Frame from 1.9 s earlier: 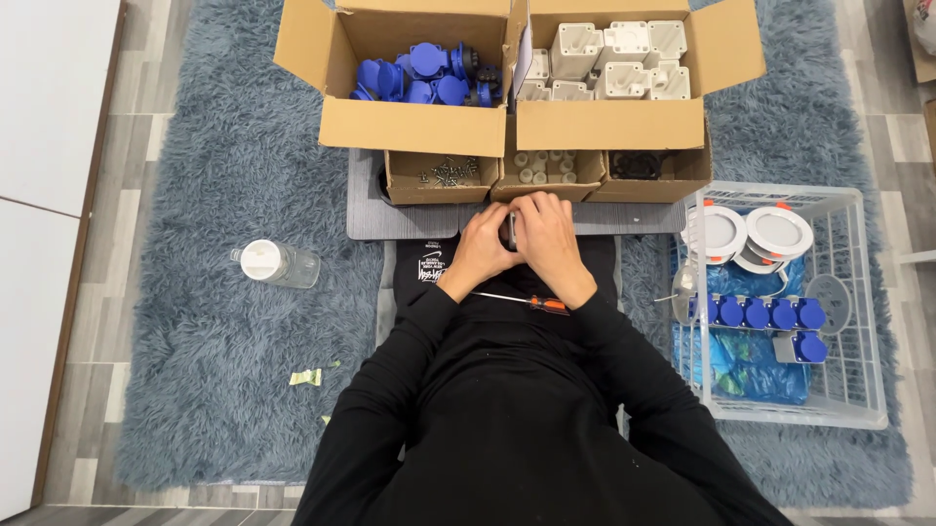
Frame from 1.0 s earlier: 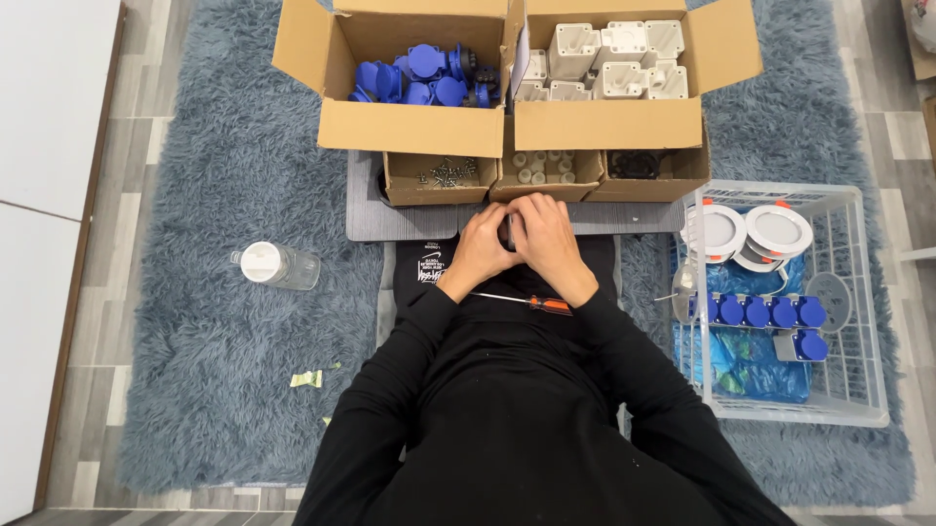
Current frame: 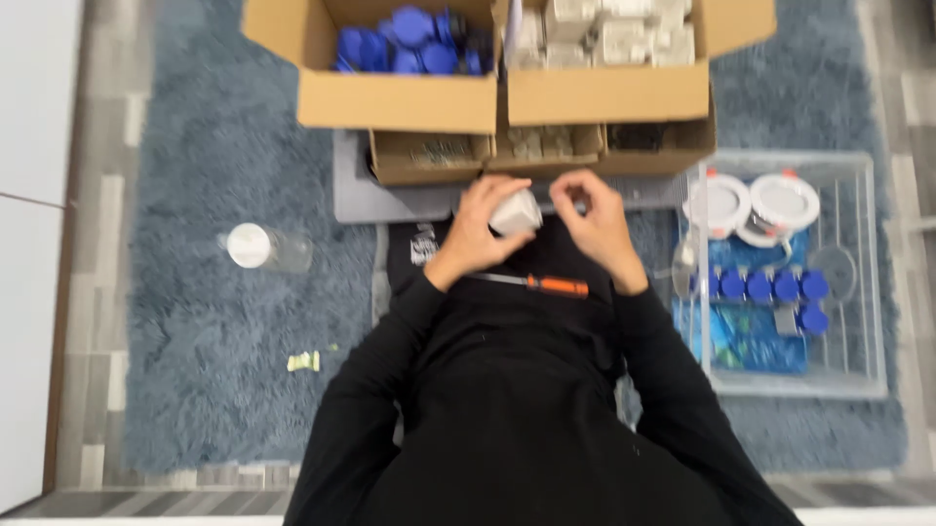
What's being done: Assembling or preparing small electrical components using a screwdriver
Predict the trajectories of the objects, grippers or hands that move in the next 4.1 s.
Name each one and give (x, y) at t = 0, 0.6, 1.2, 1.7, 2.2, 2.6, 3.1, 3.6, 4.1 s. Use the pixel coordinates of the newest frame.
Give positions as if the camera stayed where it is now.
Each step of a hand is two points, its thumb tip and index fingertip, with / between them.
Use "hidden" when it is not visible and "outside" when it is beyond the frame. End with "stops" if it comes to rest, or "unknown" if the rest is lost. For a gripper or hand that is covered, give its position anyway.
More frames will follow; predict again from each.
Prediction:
white plastic socket housing: (516, 213) (513, 201) (513, 193) (514, 204) stops
left hand: (531, 238)/(523, 186) (527, 229)/(507, 183) (525, 224)/(508, 173) (526, 238)/(517, 184) stops
right hand: (554, 195)/(553, 187) (531, 207)/(527, 205) (527, 204)/(524, 205) (523, 197)/(517, 195) stops

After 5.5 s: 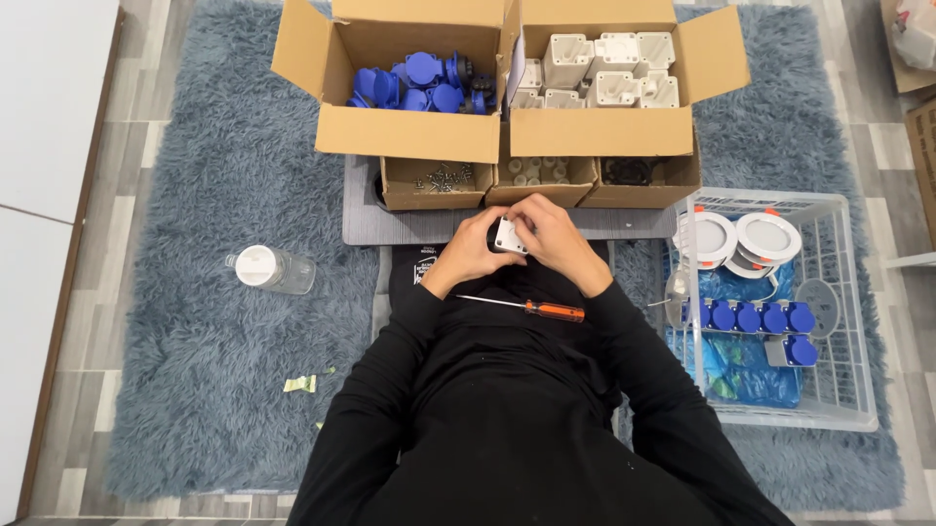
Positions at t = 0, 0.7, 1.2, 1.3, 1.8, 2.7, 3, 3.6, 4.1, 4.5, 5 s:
white plastic socket housing: (510, 235) (512, 236) (510, 238) (511, 240) (506, 252) (513, 258) stops
left hand: (521, 266)/(515, 216) (522, 266)/(516, 216) (526, 267)/(509, 223) (527, 260)/(506, 222) (501, 248)/(504, 227) (505, 261)/(505, 226) (514, 277)/(508, 223) (518, 289)/(509, 225) (516, 281)/(513, 234) stops
right hand: (518, 222)/(511, 219) (517, 221)/(511, 218) (532, 222)/(526, 219) (543, 218)/(538, 213) (550, 223)/(543, 221) (520, 284)/(519, 237) (530, 265)/(527, 223) (528, 273)/(530, 221) (530, 271)/(525, 230) stops

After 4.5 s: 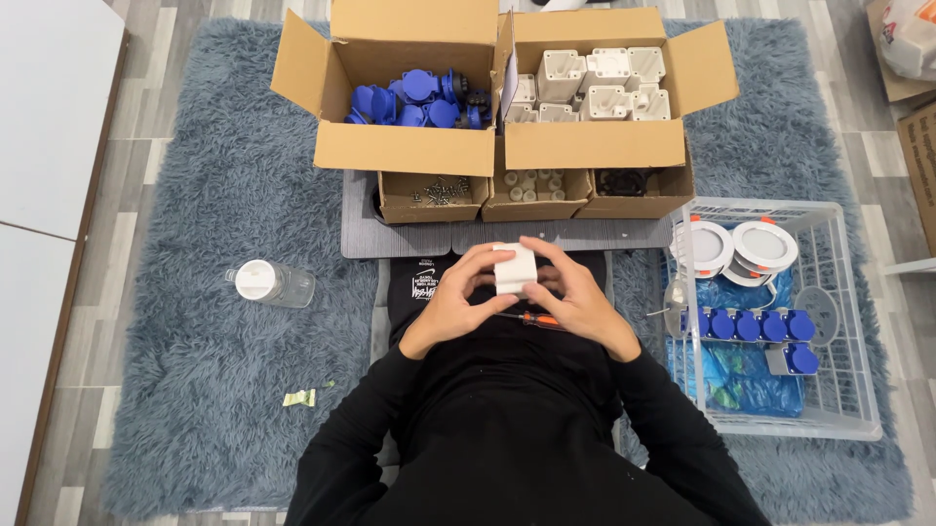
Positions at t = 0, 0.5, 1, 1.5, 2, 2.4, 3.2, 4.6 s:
white plastic socket housing: (515, 267) (521, 268) (525, 274) (522, 269) (521, 272) (526, 269) (513, 240) (568, 102)
left hand: (516, 300)/(514, 251) (515, 293)/(513, 246) (512, 289)/(513, 250) (513, 296)/(509, 243) (511, 293)/(512, 252) (516, 298)/(516, 255) (513, 282)/(507, 248) (492, 247)/(487, 222)
right hand: (525, 289)/(522, 242) (528, 286)/(528, 242) (529, 289)/(524, 252) (524, 294)/(524, 247) (530, 287)/(521, 255) (527, 292)/(524, 248) (533, 266)/(523, 231) (708, 113)/(725, 85)

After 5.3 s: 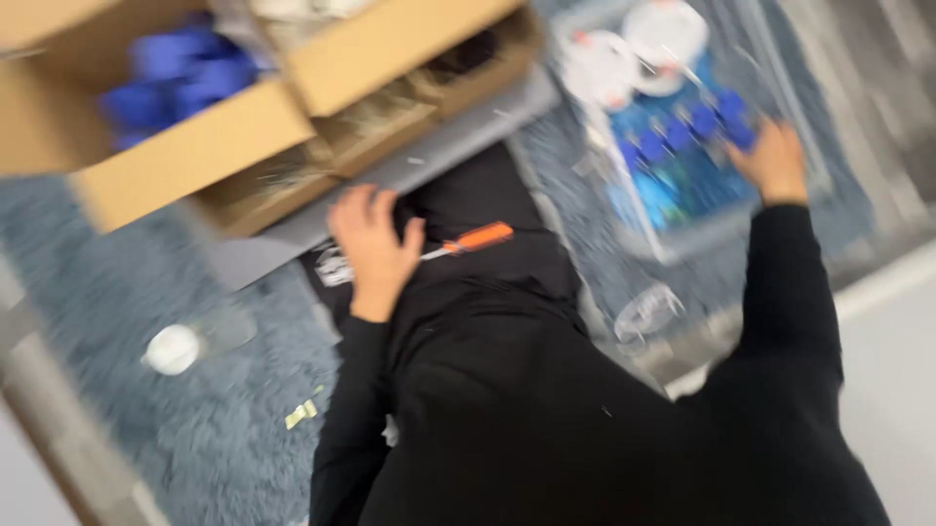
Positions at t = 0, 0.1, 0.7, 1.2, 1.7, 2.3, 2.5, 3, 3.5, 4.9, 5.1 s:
assembled white socket with blue lid: (753, 150) (759, 200) (793, 285) (529, 250) (466, 242) stops
left hand: (417, 223)/(392, 194) (441, 236)/(421, 204) (479, 253)/(471, 220) (488, 263)/(491, 233) (454, 239)/(459, 226) (460, 239)/(464, 219) (455, 242)/(460, 225) (458, 243)/(459, 222) (472, 233)/(452, 223) (491, 233)/(487, 223) (481, 252)/(478, 232)
right hand: (725, 146)/(757, 128) (730, 196)/(766, 179) (778, 281)/(826, 277) (526, 272)/(535, 235) (461, 260)/(460, 224) (464, 257)/(464, 223) (464, 258)/(465, 222) (464, 258)/(465, 223) (465, 258)/(466, 222) (467, 258)/(470, 228) (475, 257)/(469, 220)

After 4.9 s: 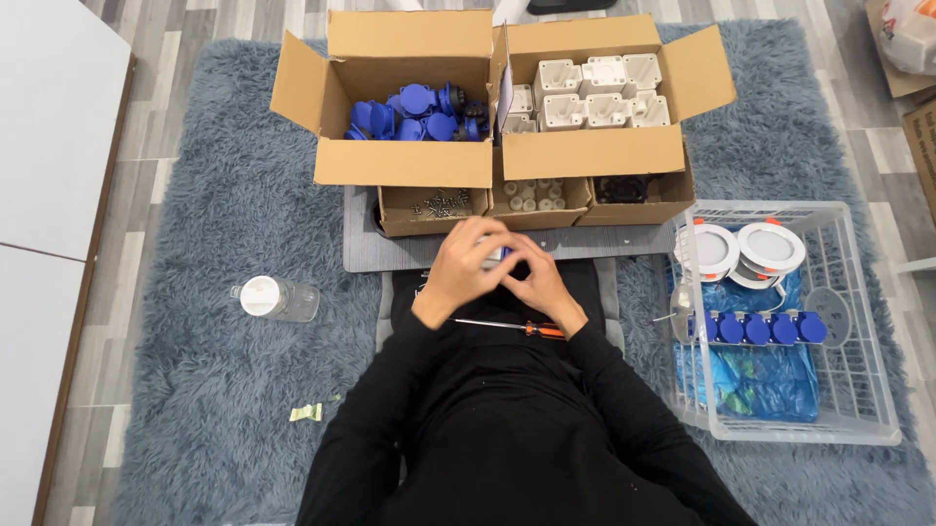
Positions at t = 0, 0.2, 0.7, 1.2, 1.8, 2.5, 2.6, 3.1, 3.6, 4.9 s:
orange-handled screwdriver: (525, 329) (525, 329) (525, 329) (525, 329) (577, 297) (586, 281) stops
left hand: (519, 250)/(515, 240) (507, 268)/(505, 249) (504, 264)/(501, 250) (504, 264)/(499, 247) (503, 266)/(500, 247) (505, 268)/(500, 248) (506, 268)/(500, 248) (505, 268)/(500, 248) (506, 268)/(500, 245) (498, 270)/(502, 233)
right hand: (492, 273)/(497, 245) (499, 273)/(497, 237) (535, 281)/(548, 240) (554, 320)/(553, 304) (616, 302)/(609, 289) (632, 287)/(624, 279) (632, 287)/(623, 278) (631, 284)/(618, 279) (623, 291)/(617, 276) (616, 289)/(619, 272)

